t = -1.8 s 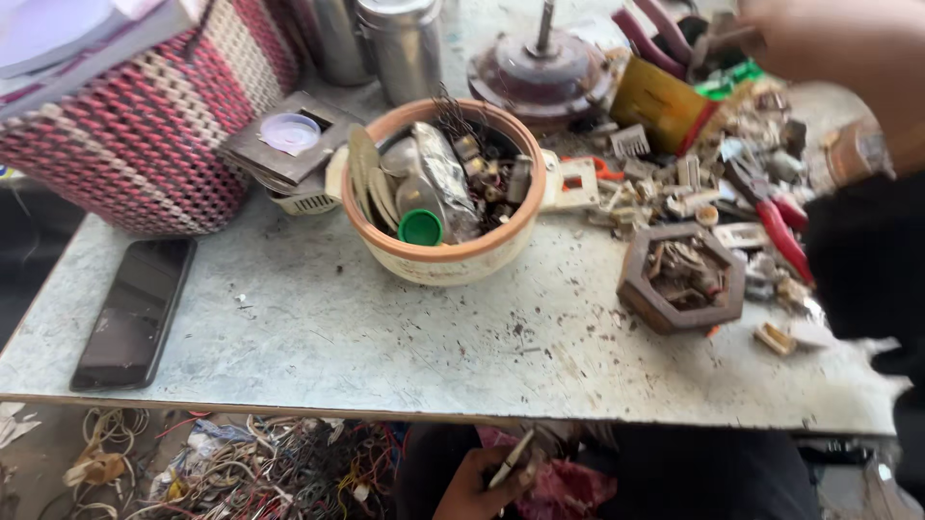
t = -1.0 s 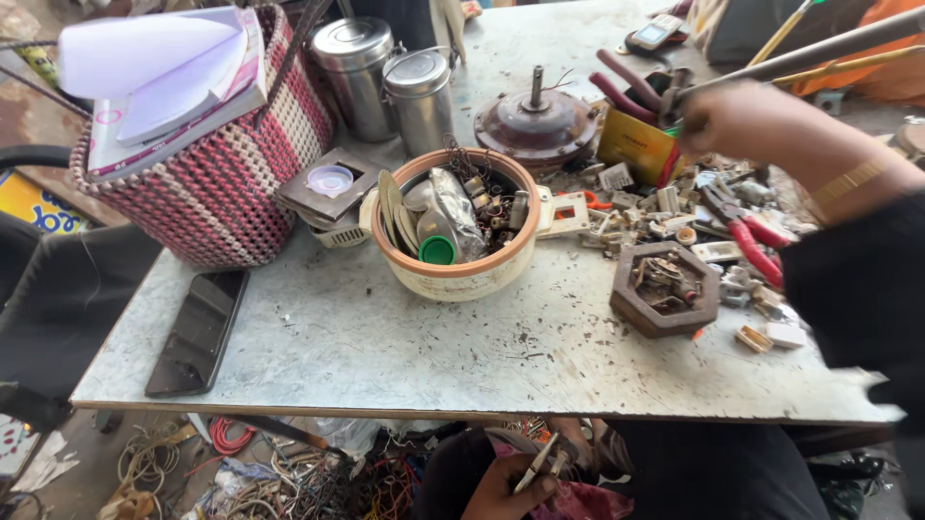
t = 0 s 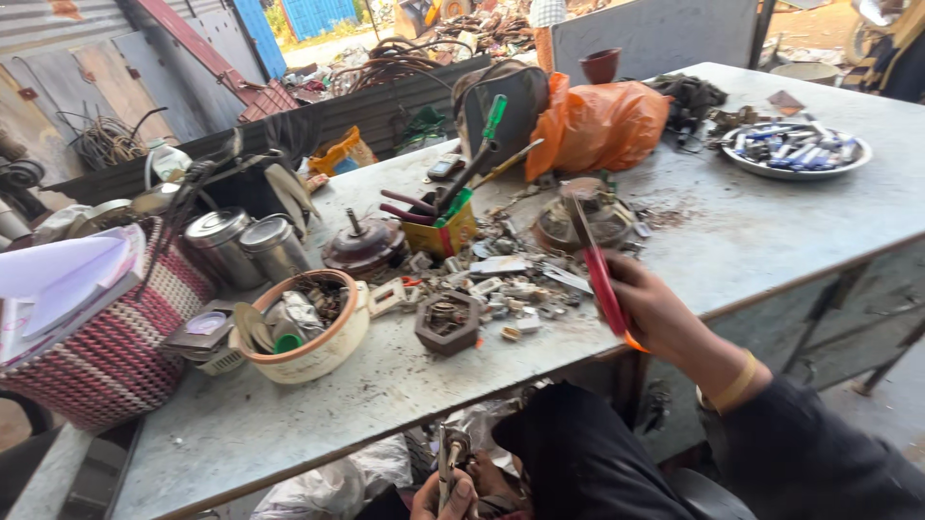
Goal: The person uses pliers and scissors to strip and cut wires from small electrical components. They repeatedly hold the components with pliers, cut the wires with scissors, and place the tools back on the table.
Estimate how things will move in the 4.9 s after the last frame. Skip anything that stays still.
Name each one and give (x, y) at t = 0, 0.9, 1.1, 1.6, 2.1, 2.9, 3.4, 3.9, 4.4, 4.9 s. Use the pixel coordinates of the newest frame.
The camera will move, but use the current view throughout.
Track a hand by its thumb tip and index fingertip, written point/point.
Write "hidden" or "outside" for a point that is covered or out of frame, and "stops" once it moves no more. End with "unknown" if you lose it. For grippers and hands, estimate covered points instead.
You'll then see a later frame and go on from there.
red-handled pliers: (596, 263) (753, 452) (748, 503) outside outside (697, 509) (725, 516) outside (733, 517) outside
silver needle-nose pliers: (444, 474) (560, 462) (584, 477) (615, 481) (615, 486) (620, 500) outside outside (638, 501) (628, 499)
small metal electrical component: (457, 448) (577, 432) (600, 446) (643, 459) (645, 462) (643, 457) (670, 491) outside (691, 466) (699, 459)
left hand: (469, 475)/(471, 481) (571, 478)/(584, 498) (602, 504)/(616, 517) (626, 508)/outside (642, 518)/outside outside outside outside outside (643, 518)/(651, 486)
right hand: (599, 277)/(585, 261) (765, 489)/(742, 438) outside/(745, 483) outside/(712, 513) outside/(696, 492) outside/(714, 503) outside/(753, 518) outside outside/(718, 509) outside

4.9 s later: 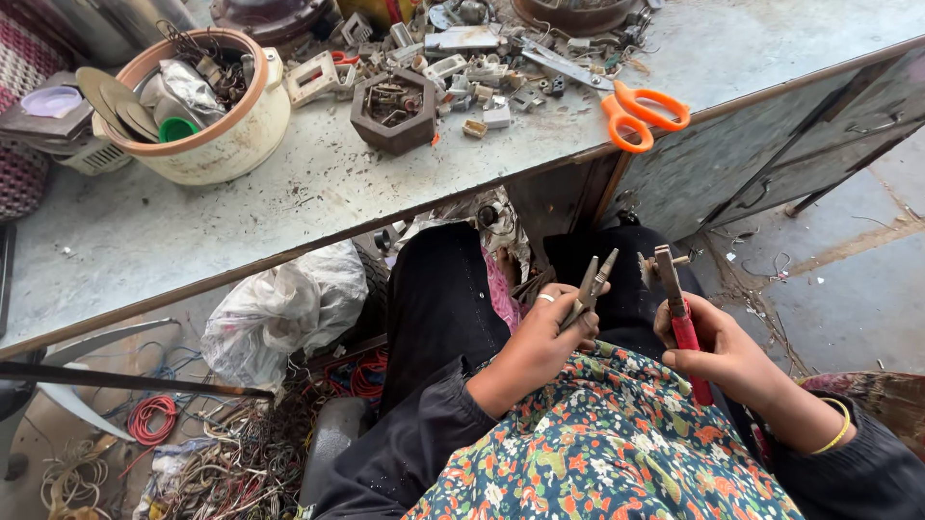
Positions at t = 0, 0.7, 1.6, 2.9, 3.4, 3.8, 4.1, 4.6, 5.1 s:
red-handled pliers: (681, 318) (650, 310) (599, 319) (624, 300) (635, 308) (652, 306) (647, 307) (638, 304) (649, 298)
silver needle-nose pliers: (582, 300) (599, 304) (565, 323) (595, 302) (599, 300) (606, 296) (598, 294) stops
small metal electrical component: (653, 266) (630, 262) (568, 277) (620, 240) (619, 248) (640, 253) (637, 254) (630, 248) (644, 240)
left hand: (595, 315)/(606, 289) (603, 331)/(600, 283) (572, 323)/(586, 312) (606, 338)/(612, 336) (625, 347)/(609, 316) (636, 359)/(607, 341) (618, 349)/(595, 319) (602, 331)/(590, 326) (596, 324)/(600, 312)
right hand: (667, 362)/(661, 326) (626, 351)/(651, 326) (594, 353)/(602, 308) (604, 330)/(614, 280) (625, 341)/(640, 287) (637, 346)/(639, 291) (628, 350)/(633, 298) (619, 338)/(627, 295) (627, 330)/(637, 284)

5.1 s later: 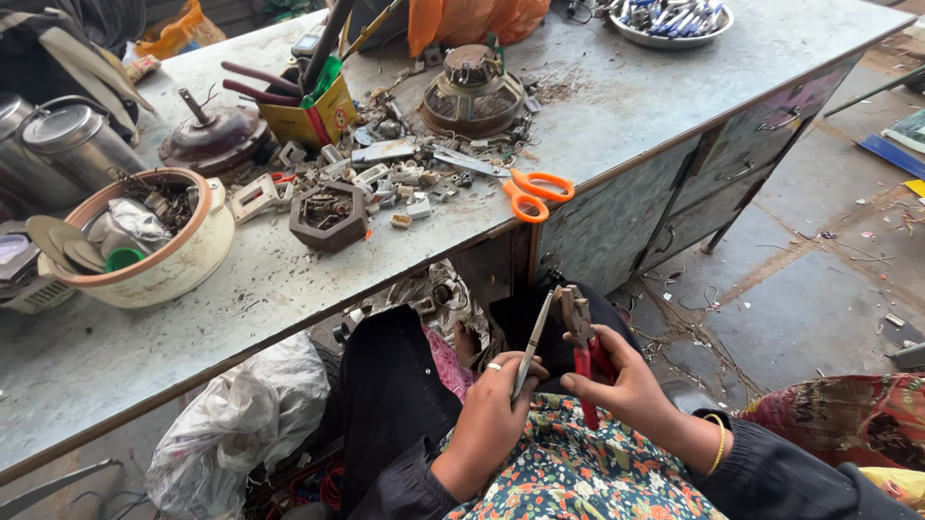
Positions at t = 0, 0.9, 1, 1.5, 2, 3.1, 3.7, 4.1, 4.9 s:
red-handled pliers: (581, 348) (562, 387) (564, 391) (568, 397) (576, 395) (571, 398) (571, 394) (572, 397) (570, 403)
silver needle-nose pliers: (530, 350) (540, 362) (545, 365) (554, 372) (561, 372) (559, 372) (554, 365) (561, 373) (558, 364)
small metal electrical component: (564, 298) (548, 348) (553, 352) (566, 360) (586, 347) (620, 346) (591, 356) (590, 352) (584, 364)
left hand: (536, 381)/(539, 368) (558, 407)/(554, 373) (559, 411)/(554, 375) (562, 421)/(559, 388) (567, 422)/(565, 399) (566, 420)/(565, 408) (568, 420)/(564, 407) (569, 418)/(557, 407) (572, 422)/(579, 400)
right hand: (568, 382)/(569, 337) (567, 388)/(551, 366) (580, 374)/(563, 363) (586, 350)/(572, 348) (604, 343)/(600, 341) (635, 330)/(622, 329) (603, 348)/(599, 344) (599, 344)/(584, 333) (588, 343)/(572, 325)

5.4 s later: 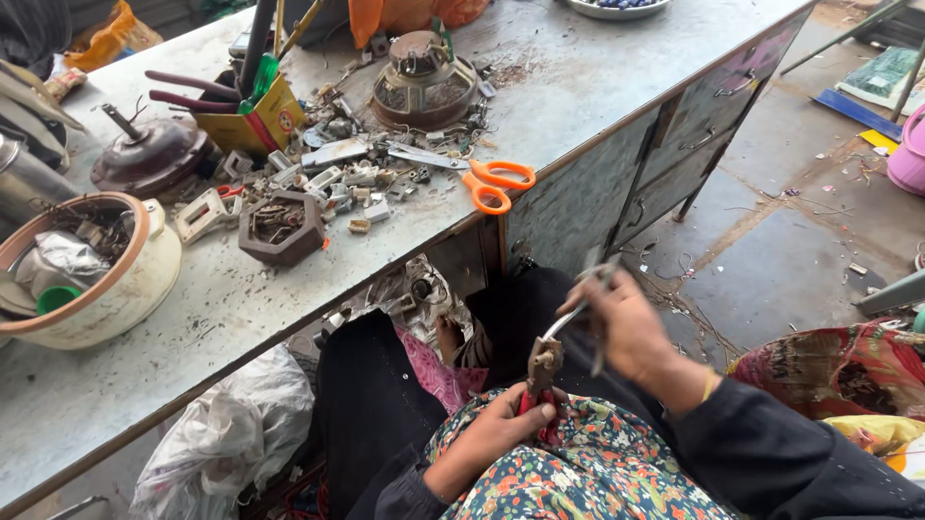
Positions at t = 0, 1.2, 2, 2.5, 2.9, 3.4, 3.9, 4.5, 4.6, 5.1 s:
red-handled pliers: (539, 393) (557, 379) (491, 335) (407, 333) (430, 345) (474, 358) (492, 376) (496, 386) (492, 385) (510, 393)
silver needle-nose pliers: (590, 296) (616, 347) (634, 341) (558, 393) (575, 374) (590, 378) (575, 375) (570, 401) (571, 403) (599, 415)
small metal electrical component: (546, 355) (578, 332) (496, 289) (420, 289) (466, 315) (502, 322) (525, 351) (524, 365) (526, 362) (562, 386)
left hand: (548, 406)/(557, 397) (564, 427)/(557, 344) (518, 354)/(508, 339) (428, 326)/(412, 316) (452, 337)/(431, 331) (505, 365)/(488, 365) (524, 396)/(503, 391) (529, 406)/(516, 394) (521, 399)/(510, 383) (511, 404)/(507, 388)
right hand: (588, 286)/(583, 289) (581, 356)/(580, 338) (603, 319)/(606, 313) (567, 417)/(550, 405) (588, 391)/(546, 376) (587, 396)/(549, 390) (592, 382)/(538, 399) (624, 414)/(542, 433) (609, 429)/(547, 435) (598, 450)/(582, 446)

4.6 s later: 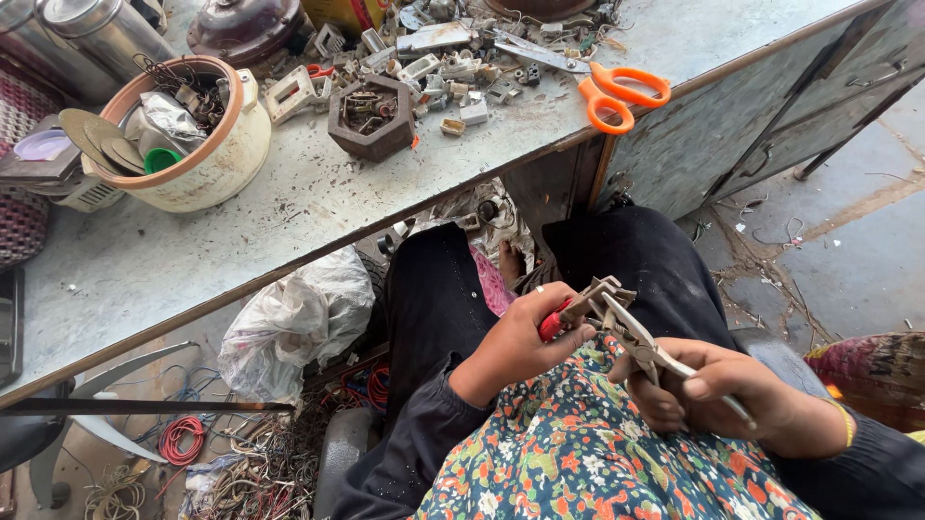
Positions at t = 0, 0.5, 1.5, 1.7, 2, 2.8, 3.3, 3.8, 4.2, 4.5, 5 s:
red-handled pliers: (564, 315) (582, 328) (528, 259) (526, 279) (518, 290) (521, 281) (551, 311) (471, 310) (417, 317) (400, 319) (406, 318)
silver needle-nose pliers: (647, 351) (670, 368) (610, 259) (608, 274) (588, 269) (583, 221) (599, 216) (542, 116) (498, 57) stops
small metal electrical component: (607, 299) (640, 331) (578, 264) (570, 281) (557, 278) (531, 232) (573, 248) (456, 254) (408, 272) (389, 280) (376, 272)
left hand: (593, 335)/(583, 318) (580, 338)/(581, 321) (515, 267)/(515, 259) (511, 288)/(511, 279) (503, 307)/(507, 290) (556, 304)/(537, 299) (582, 343)/(560, 330) (508, 323)/(489, 319) (467, 322)/(452, 316) (455, 322)/(440, 319) (442, 326)/(426, 324)
right hand: (692, 386)/(615, 376) (662, 401)/(644, 393) (653, 283)/(649, 267) (650, 289)/(645, 278) (619, 274)/(621, 269) (613, 228)/(606, 214) (603, 235)/(604, 210) (539, 127)/(544, 102) (561, 52)/(556, 41) (591, 90)/(600, 82) (592, 114)/(606, 90)

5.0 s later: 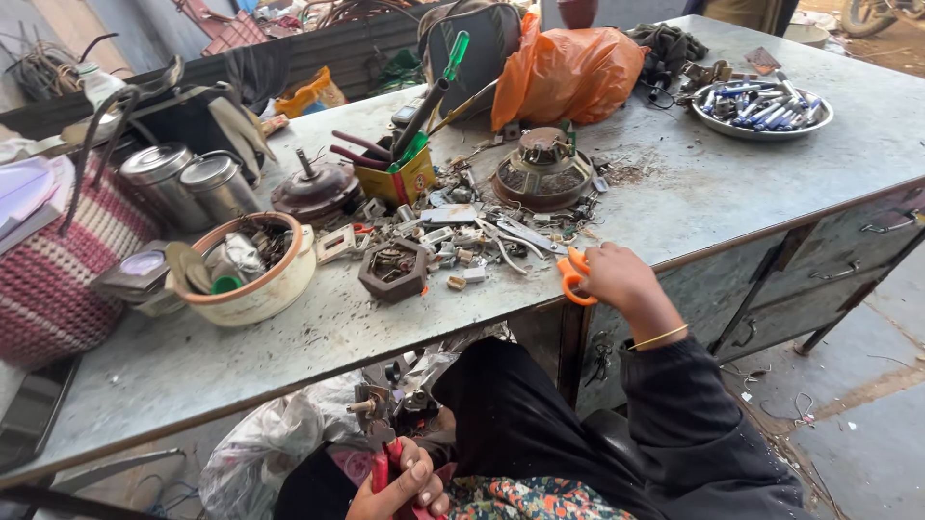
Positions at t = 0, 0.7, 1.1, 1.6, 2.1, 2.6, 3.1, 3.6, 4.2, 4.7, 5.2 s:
red-handled pliers: (389, 455) (432, 461) (449, 418) (451, 424) (457, 422) (410, 401) (323, 330) (327, 320) (320, 326) (380, 365) (377, 392)
small metal electrical component: (370, 404) (414, 384) (446, 369) (444, 377) (451, 369) (385, 348) (309, 284) (313, 281) (302, 288) (359, 324) (354, 348)
large orange-handled scissors: (565, 256) (610, 272) (606, 288) (507, 400) (516, 399) (539, 355) (562, 233) stops
small orange-handled scissors: (361, 228) (361, 228) (361, 228) (361, 228) (361, 228) (361, 228) (361, 228) (359, 201) (355, 164) (423, 384) (422, 416)
left hand: (422, 468)/(408, 463) (467, 457)/(453, 451) (488, 447)/(473, 443) (490, 444)/(472, 441) (486, 432)/(480, 432) (406, 384)/(429, 397) (324, 318)/(347, 321) (327, 315)/(352, 316) (326, 324)/(343, 321) (407, 369)/(408, 359) (406, 392)/(405, 381)
right hand: (580, 283)/(592, 265) (627, 290)/(634, 250) (615, 334)/(607, 291) (537, 487)/(526, 383) (538, 469)/(529, 392) (565, 398)/(568, 335) (570, 233)/(550, 216) (356, 221)/(348, 220) (364, 154)/(361, 152) (451, 367)/(451, 355) (456, 443)/(437, 389)

